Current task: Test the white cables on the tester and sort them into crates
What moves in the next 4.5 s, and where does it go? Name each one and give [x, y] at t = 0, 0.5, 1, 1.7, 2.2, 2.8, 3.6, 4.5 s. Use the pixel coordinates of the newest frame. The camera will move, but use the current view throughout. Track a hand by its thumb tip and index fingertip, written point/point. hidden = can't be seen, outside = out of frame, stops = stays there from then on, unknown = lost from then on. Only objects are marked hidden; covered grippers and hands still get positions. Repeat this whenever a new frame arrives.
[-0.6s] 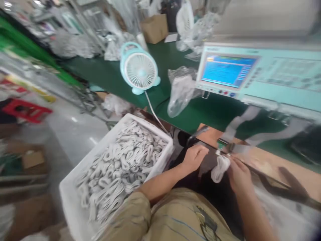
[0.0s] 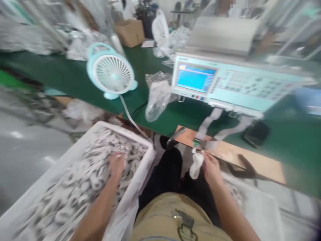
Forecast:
coiled white cable: hidden [186, 166] [189, 178] [195, 183] [193, 182] [201, 164] stops
right hand: [202, 153]/[201, 153] [206, 151]/[201, 153] [231, 183]/[233, 184] [201, 178]/[198, 180] [196, 174]/[196, 179] [206, 156]/[203, 158] [206, 153]/[203, 154] [205, 153]/[202, 153]

